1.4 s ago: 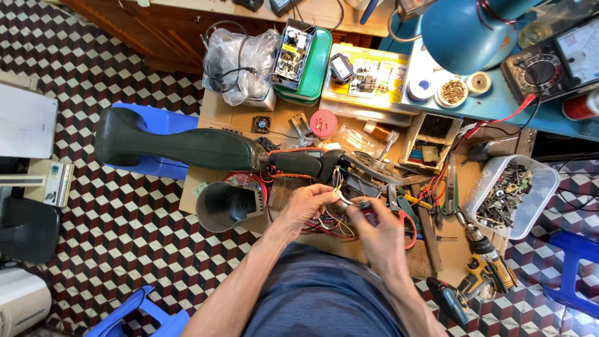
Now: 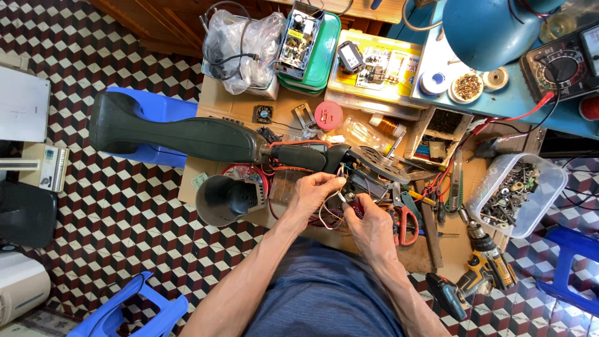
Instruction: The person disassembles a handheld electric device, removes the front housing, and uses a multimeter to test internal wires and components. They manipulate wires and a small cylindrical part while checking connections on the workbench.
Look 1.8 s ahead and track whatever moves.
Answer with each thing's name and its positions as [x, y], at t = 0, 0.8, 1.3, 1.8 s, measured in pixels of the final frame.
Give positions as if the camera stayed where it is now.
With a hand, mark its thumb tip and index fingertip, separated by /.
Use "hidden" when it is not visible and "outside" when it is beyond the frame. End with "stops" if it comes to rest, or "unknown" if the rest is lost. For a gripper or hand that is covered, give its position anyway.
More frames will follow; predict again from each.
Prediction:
small red and black part: [356, 208] [360, 192] stops
right hand: [347, 204]/[352, 201] [344, 185]/[343, 193] stops

